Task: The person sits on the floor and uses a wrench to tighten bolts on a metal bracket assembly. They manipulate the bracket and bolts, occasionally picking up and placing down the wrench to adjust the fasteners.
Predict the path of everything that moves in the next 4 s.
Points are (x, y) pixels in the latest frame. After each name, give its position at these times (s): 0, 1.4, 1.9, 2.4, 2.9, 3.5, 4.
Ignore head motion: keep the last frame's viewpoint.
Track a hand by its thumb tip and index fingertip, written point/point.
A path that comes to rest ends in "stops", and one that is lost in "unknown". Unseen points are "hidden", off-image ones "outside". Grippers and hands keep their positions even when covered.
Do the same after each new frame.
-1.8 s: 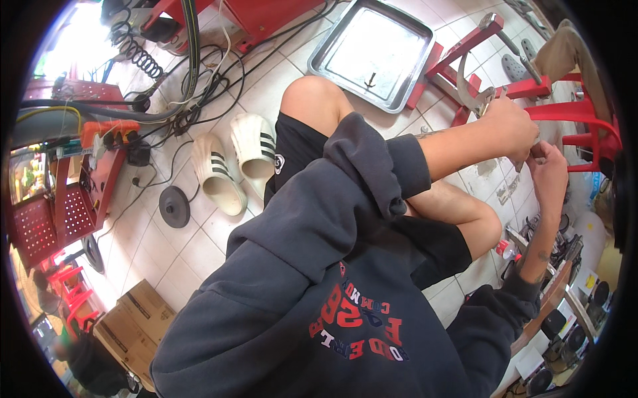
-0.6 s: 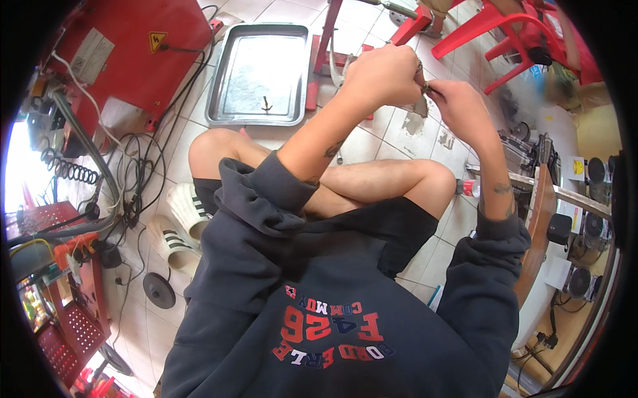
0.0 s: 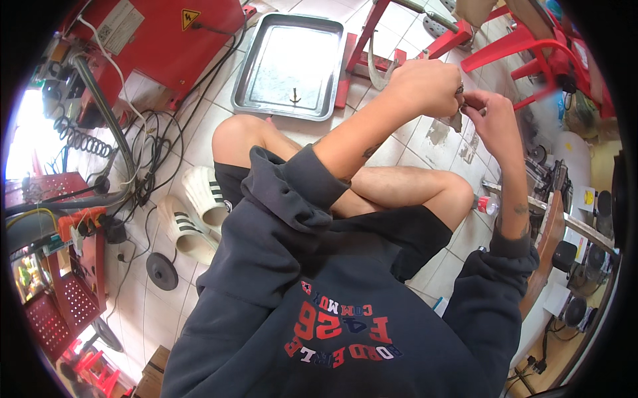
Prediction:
silver combination wrench: (368, 158) (368, 158) (368, 158) (368, 158) (365, 142) (362, 129) (473, 139)
small brass-colored bolt: hidden (469, 107) (471, 108) (412, 161) (312, 100) stops
curved metal bracket with slotted plate: (451, 118) (449, 118) (451, 120) (405, 89) (413, 82) (434, 118) (370, 103)
left hand: (447, 100)/(440, 97) (447, 98)/(436, 97) (451, 100)/(435, 99) (449, 112)/(446, 106) (450, 120)/(445, 110) (450, 104)/(422, 94) (387, 140)/(383, 134)
right hand: (467, 109)/(463, 94) (465, 105)/(464, 96) (468, 106)/(472, 103) (408, 138)/(409, 139) (326, 89)/(325, 89) (358, 142)/(360, 137) (462, 122)/(444, 128)

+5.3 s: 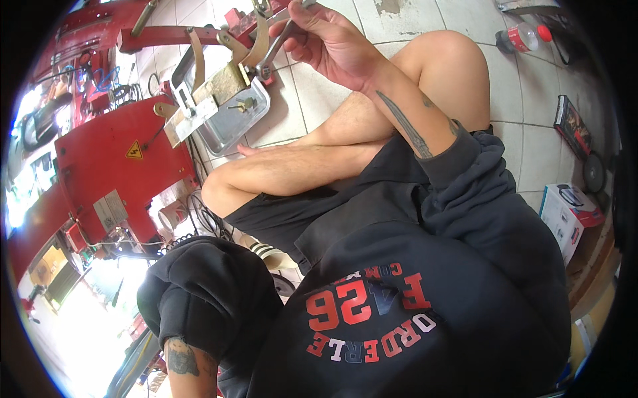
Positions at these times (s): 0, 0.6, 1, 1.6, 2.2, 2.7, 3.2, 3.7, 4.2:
silver combination wrench: (281, 38) (259, 33) (253, 38) (226, 36) (200, 75) (154, 228) (262, 87) (316, 77) (349, 74)
curved metal bracket with slotted plate: (207, 103) (207, 103) (203, 108) (204, 110) (203, 113) (203, 105) (194, 118) (190, 119) (199, 107)
left hand: (130, 285)/(110, 259) (272, 95)/(208, 67) (266, 61)/(240, 66) (272, 52)/(242, 62) (275, 56)/(246, 68) (274, 63)/(245, 55) (249, 75)/(227, 23) (243, 83)/(221, 16) (242, 131)/(187, 120)
right hand: (300, 6)/(274, 14) outside/(282, 5) outside/(261, 9) outside outside (318, 120)/(320, 129) (253, 52)/(288, 68) (261, 61)/(279, 61) (319, 29)/(320, 51)

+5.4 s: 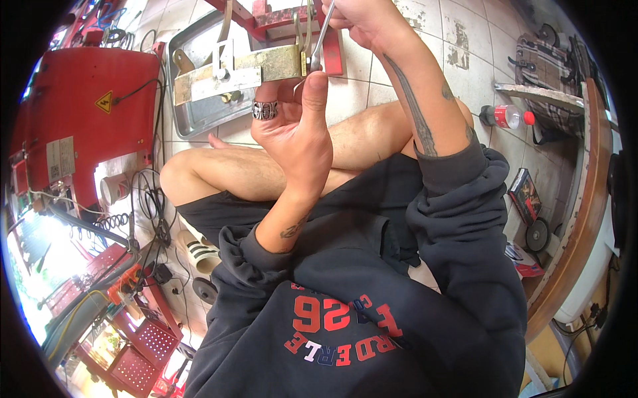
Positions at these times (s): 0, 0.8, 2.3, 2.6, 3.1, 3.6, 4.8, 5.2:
silver combination wrench: (323, 32) (316, 41) (318, 15) (315, 31) (324, 54) (353, 62) (343, 72) (330, 69)
left hand: (312, 78)/(300, 65) (330, 59)/(304, 50) (299, 72)/(291, 54) (296, 73)/(290, 55) (294, 72)/(285, 54) (294, 71)/(288, 53) (297, 73)/(301, 59) (294, 71)/(297, 56)
right hand: outside outside (316, 49)/(323, 72) (313, 57)/(322, 63) (313, 70)/(321, 53) (310, 60)/(318, 61) (325, 73)/(324, 87) (327, 83)/(325, 42)

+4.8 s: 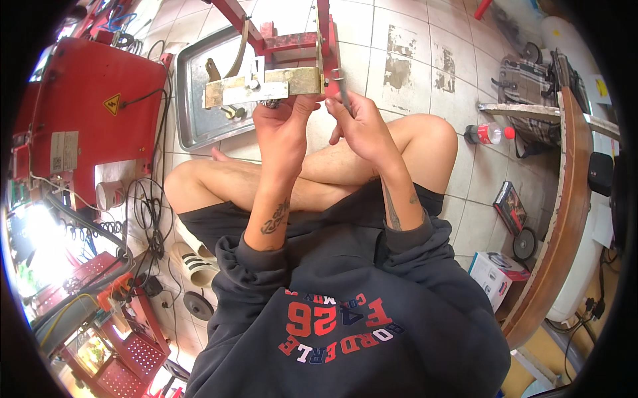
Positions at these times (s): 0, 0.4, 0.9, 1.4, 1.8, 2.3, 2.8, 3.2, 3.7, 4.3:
silver combination wrench: (344, 95) (337, 91) (333, 103) (336, 103) (335, 98) (334, 74) (332, 49) (345, 30) (343, 136) (330, 104)
left hand: (308, 93)/(312, 82) (306, 91)/(308, 79) (315, 91)/(312, 77) (318, 91)/(315, 78) (320, 92)/(317, 77) (320, 89)/(317, 74) stops
right hand: (329, 95)/(326, 108) (335, 103)/(333, 68) (329, 121)/(338, 80) (330, 117)/(336, 80) (329, 108)/(335, 83) (335, 76)/(336, 89) (335, 82)/(348, 39) (332, 89)/(335, 53) (340, 91)/(335, 81) (332, 96)/(337, 71)

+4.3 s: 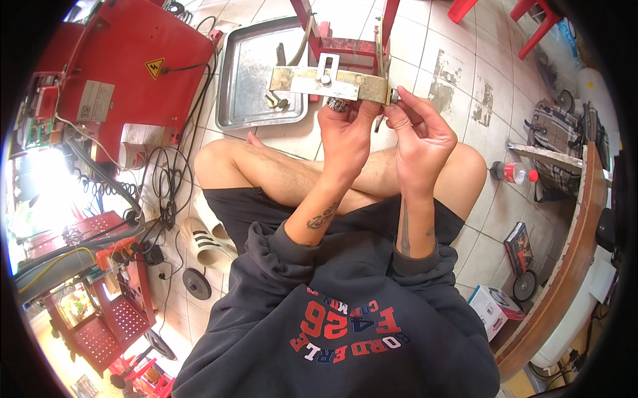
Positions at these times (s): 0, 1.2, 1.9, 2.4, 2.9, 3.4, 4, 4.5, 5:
silver combination wrench: (385, 114) (413, 52) (389, 132) (396, 97) (399, 97) (416, 48) (386, 146) (397, 99) (395, 98)
right hand: (388, 107)/(398, 86) (396, 100)/(413, 65) (394, 110)/(394, 101) (390, 98)/(391, 77) (404, 91)/(398, 80) (397, 97)/(406, 68) (397, 115)/(396, 102) (388, 103)/(402, 84) (401, 100)/(399, 92)

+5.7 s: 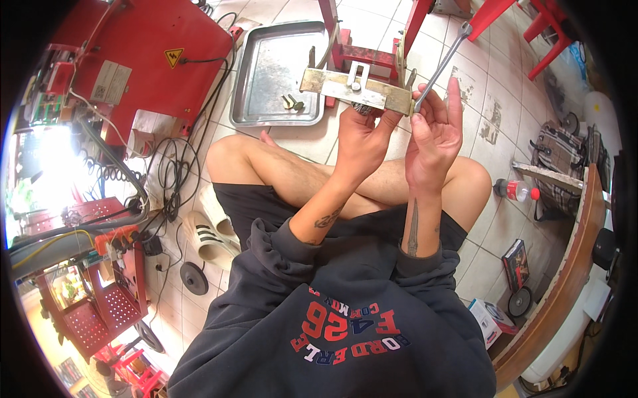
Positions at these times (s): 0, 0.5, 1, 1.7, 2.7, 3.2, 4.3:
silver combination wrench: (442, 66) (454, 94) (419, 164) (411, 153) (405, 149) (406, 150) (410, 150)
left hand: (402, 108)/(403, 91) (400, 107)/(401, 93) (401, 108)/(404, 96) (401, 107)/(401, 95) (386, 103)/(390, 92) (388, 105)/(389, 91) (388, 101)/(395, 94)
right hand: (414, 115)/(452, 82) (411, 114)/(423, 93) (405, 120)/(407, 119) (400, 124)/(427, 106) (394, 117)/(409, 110) (400, 116)/(415, 110) (399, 120)/(439, 102)

